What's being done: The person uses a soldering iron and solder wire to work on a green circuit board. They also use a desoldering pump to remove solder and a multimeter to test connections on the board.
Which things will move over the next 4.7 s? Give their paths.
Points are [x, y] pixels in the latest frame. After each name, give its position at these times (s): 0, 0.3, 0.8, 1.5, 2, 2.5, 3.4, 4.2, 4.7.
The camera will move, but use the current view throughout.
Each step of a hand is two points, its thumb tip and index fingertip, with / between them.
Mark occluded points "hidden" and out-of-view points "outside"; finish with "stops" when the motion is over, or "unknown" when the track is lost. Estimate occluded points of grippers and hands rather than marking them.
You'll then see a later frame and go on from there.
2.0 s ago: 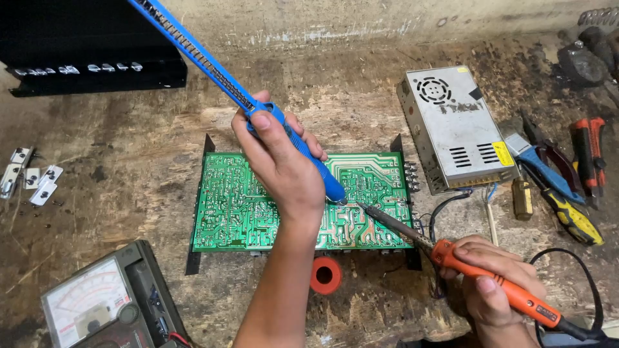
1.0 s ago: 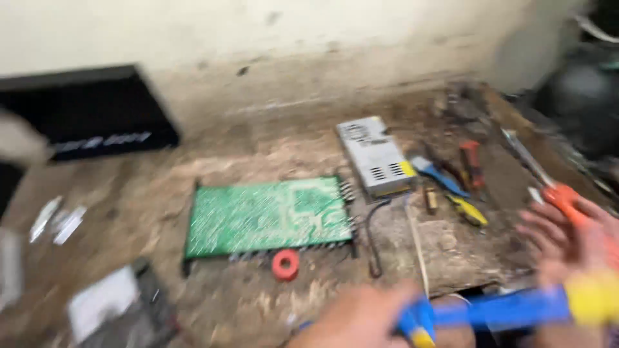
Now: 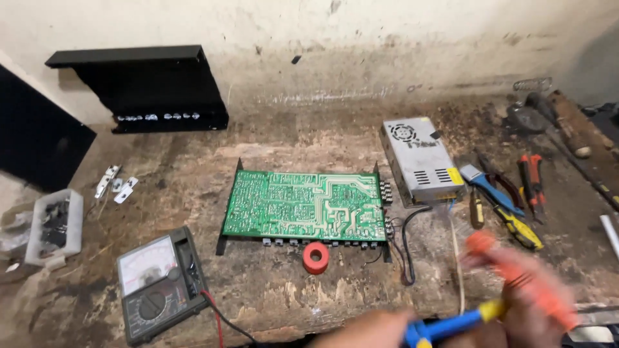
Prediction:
blue desoldering pump: [422, 333] [284, 128] [276, 146] [291, 150] [305, 160] [256, 161] [278, 157] [269, 157] [290, 161]
orange soldering iron: [503, 263] [436, 219] [396, 228] [396, 229] [395, 227] [398, 228] [386, 226] [388, 235] [422, 213]
left hand: [412, 347]/[416, 337] [269, 125]/[296, 109] [254, 143]/[272, 121] [270, 144]/[285, 125] [289, 150]/[296, 130] [245, 150]/[258, 129] [263, 146]/[269, 134] [253, 146]/[261, 131] [278, 154]/[304, 129]
right hand: [567, 312]/[484, 254] [440, 223]/[428, 208] [412, 243]/[407, 229] [413, 243]/[408, 231] [411, 242]/[406, 232] [416, 242]/[410, 231] [405, 240]/[398, 230] [406, 253]/[404, 243] [420, 251]/[424, 223]

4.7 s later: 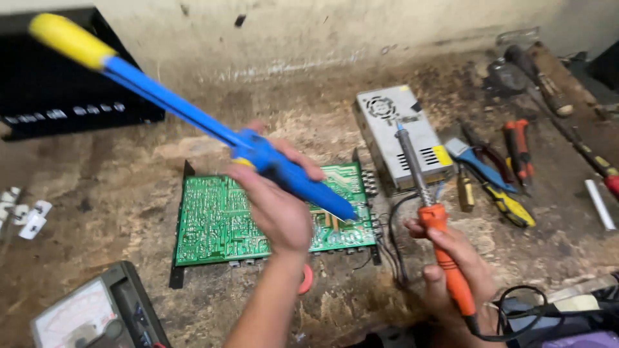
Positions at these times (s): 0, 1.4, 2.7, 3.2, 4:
blue desoldering pump: [253, 152] [471, 145] stops
orange soldering iron: [438, 237] [563, 48] [578, 89] stops
green circuit board: [273, 215] [273, 215] [287, 184] [287, 194] [287, 194]
red solder wire spool: [305, 278] [305, 278] [305, 278] [305, 278] [432, 273]
left hand: [228, 171]/[262, 125] [208, 229]/[181, 202] [222, 239]/[188, 226] outside outside
right hand: [431, 274]/[430, 234] [579, 45]/[555, 56] [354, 268]/[360, 261] [252, 292]/[265, 277] [409, 298]/[436, 274]

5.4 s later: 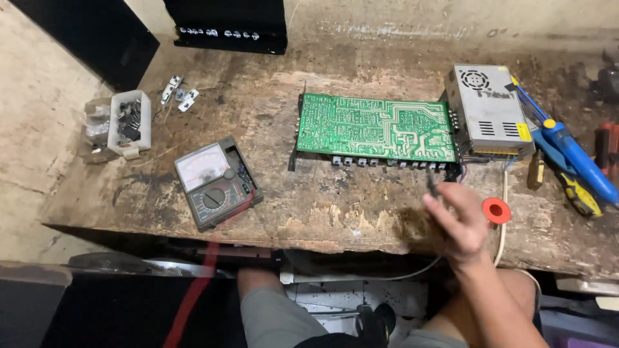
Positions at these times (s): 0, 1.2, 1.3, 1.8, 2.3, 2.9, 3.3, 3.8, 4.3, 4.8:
black multimeter probe: [432, 186] [371, 197] stops
left hand: outside/[292, 318] [329, 200]/[329, 190] stops
right hand: [423, 209]/[425, 200] [352, 193]/[349, 185] [348, 197]/[347, 189] stops

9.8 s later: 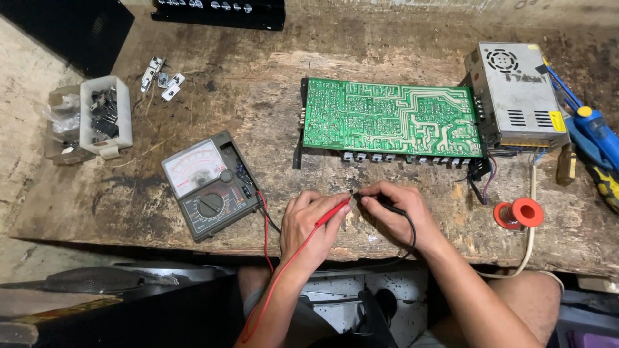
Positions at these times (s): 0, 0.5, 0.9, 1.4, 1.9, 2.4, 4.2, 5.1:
green circuit board: [391, 118] [391, 118] [391, 118] [391, 118] [391, 118] [391, 118] [391, 118] [405, 129]
tiny black electronic component: [353, 193] [353, 193] [353, 193] [353, 193] [353, 193] [353, 193] [424, 171] hidden
right hand: [363, 200]/[359, 196] [363, 201]/[360, 197] [362, 201]/[360, 197] [363, 200]/[359, 198] [363, 200]/[359, 199] [361, 201]/[357, 200] [427, 179]/[420, 178] outside

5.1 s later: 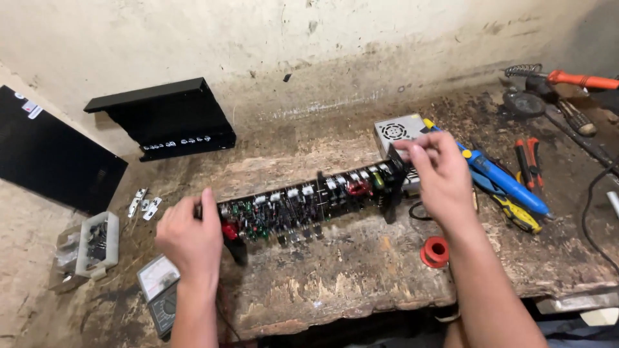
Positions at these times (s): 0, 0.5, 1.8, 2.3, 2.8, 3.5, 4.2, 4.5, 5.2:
green circuit board: [309, 205] [300, 183] stops
left hand: [210, 191]/[210, 205] [225, 162]/[223, 163] [223, 163]/[225, 165] [222, 164]/[224, 169] stops
right hand: [412, 147]/[412, 148] [355, 163]/[356, 161] [340, 173]/[341, 171] [333, 174]/[335, 171] stops

